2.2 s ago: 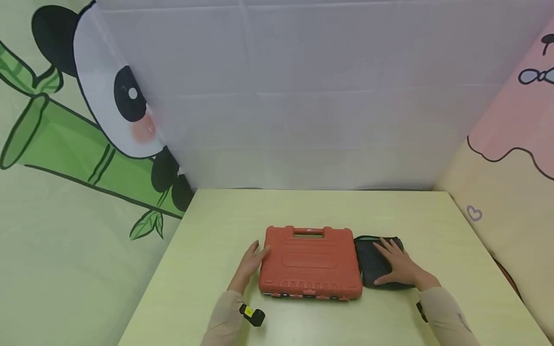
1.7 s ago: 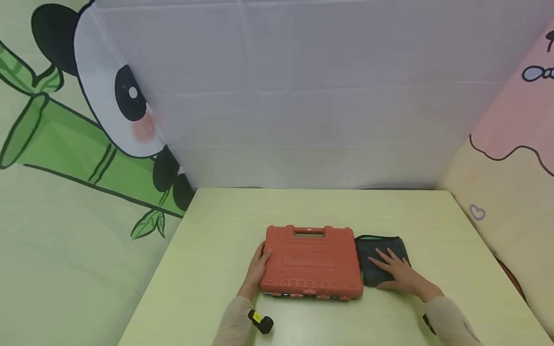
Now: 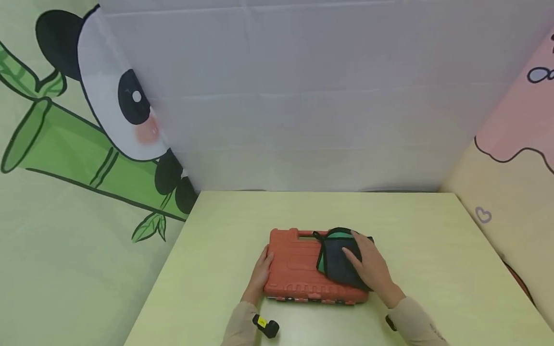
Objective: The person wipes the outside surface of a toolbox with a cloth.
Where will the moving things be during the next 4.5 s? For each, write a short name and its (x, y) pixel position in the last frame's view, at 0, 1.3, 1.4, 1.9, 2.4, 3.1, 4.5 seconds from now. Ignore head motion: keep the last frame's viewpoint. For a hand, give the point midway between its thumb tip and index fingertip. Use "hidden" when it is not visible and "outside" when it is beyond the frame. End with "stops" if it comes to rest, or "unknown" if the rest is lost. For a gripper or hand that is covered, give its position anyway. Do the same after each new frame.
dark grey cloth with green trim: (345, 258) (331, 269) (330, 270) (295, 273) (295, 273) (340, 278) (299, 279)

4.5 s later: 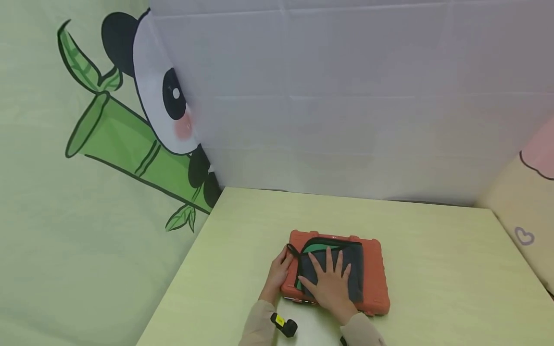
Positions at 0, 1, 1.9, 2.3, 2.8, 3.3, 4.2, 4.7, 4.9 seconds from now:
dark grey cloth with green trim: (331, 270) (377, 284) (340, 267) (367, 271) (372, 277) (340, 275) (354, 279) (385, 284) (385, 284)
right hand: (297, 263) (350, 266) (307, 258) (332, 259) (343, 262) (306, 262) (319, 271) (355, 271) (364, 268)

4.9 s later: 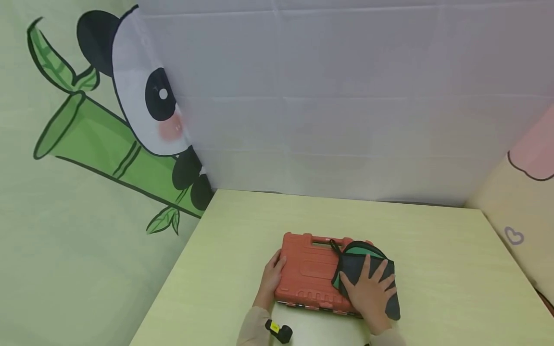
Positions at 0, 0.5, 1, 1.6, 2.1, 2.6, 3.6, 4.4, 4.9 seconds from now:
dark grey cloth with green trim: (366, 278) (351, 280) (312, 280) (333, 287) (352, 295) (324, 294) (324, 297) (318, 305) (303, 303)
left hand: (276, 251) (272, 252) (270, 256) (265, 257) (265, 257) (262, 258) (259, 260) (268, 267) (265, 270)
right hand: (346, 263) (314, 265) (276, 271) (307, 274) (327, 280) (294, 276) (298, 276) (290, 283) (295, 278)

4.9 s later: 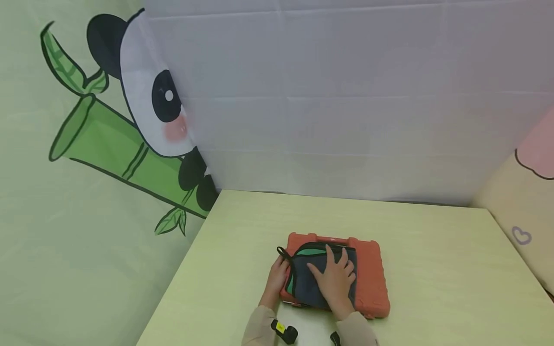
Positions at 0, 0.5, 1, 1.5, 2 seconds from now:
dark grey cloth with green trim: (321, 275) (323, 268) (313, 272) (321, 277) (363, 279)
right hand: (310, 254) (339, 243) (299, 259) (294, 264) (335, 264)

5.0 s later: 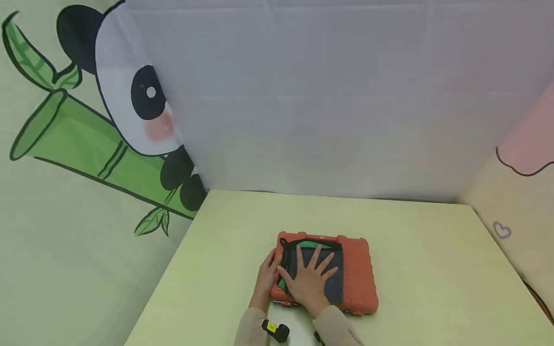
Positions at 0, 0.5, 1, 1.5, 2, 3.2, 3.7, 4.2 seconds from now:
dark grey cloth with green trim: (312, 271) (331, 264) (348, 267) (347, 271) (349, 262) (356, 276) (356, 268) (358, 303)
right hand: (282, 255) (302, 254) (345, 257) (348, 260) (350, 254) (358, 266) (358, 261) (360, 292)

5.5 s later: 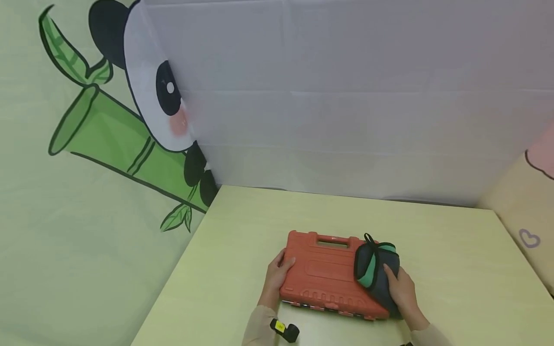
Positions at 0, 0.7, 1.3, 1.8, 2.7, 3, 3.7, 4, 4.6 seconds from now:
dark grey cloth with green trim: (378, 273) (382, 275) (382, 255) (390, 292) (381, 266) (380, 257) (389, 295) (390, 291) (387, 254)
right hand: (380, 264) (382, 264) (382, 246) (389, 280) (382, 257) (381, 250) (390, 281) (390, 278) (385, 247)

